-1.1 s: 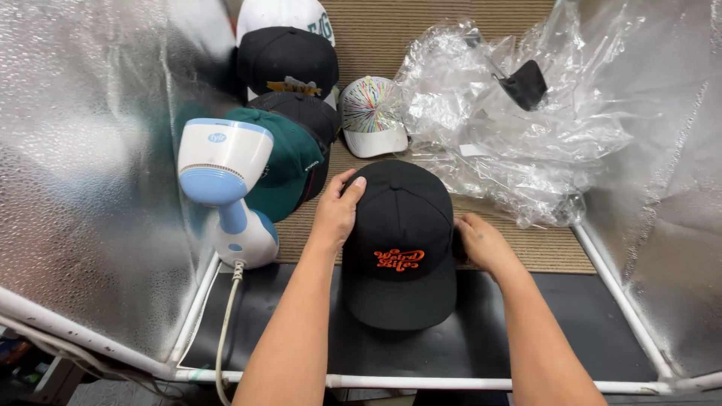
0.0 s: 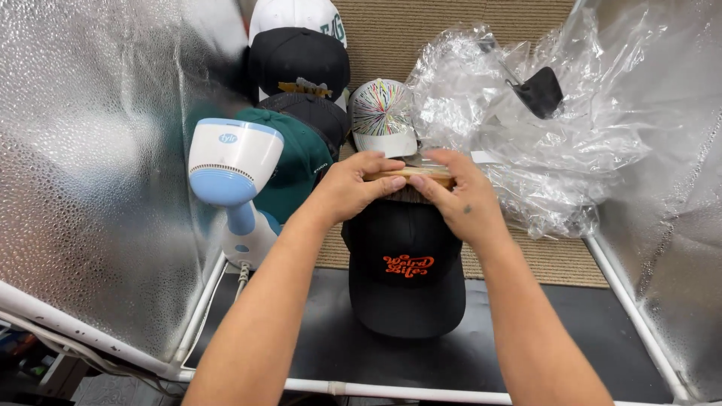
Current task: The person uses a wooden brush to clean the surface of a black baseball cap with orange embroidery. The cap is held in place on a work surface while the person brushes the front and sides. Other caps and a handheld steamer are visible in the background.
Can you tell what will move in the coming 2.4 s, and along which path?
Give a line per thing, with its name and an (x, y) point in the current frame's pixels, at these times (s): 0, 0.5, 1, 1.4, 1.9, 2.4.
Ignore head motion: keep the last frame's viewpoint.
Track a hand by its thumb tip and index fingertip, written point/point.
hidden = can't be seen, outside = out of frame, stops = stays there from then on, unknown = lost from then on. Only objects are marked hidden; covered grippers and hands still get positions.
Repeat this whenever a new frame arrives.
wooden brush: (408, 180) (365, 163) (395, 161) (422, 159) (447, 177) (394, 149)
left hand: (403, 182)/(399, 163) (364, 161)/(356, 161) (353, 176)/(349, 188) (415, 161)/(413, 153) (437, 177)/(441, 163) (389, 155)/(383, 147)
right hand: (414, 178)/(427, 153) (397, 239)/(422, 220) stops

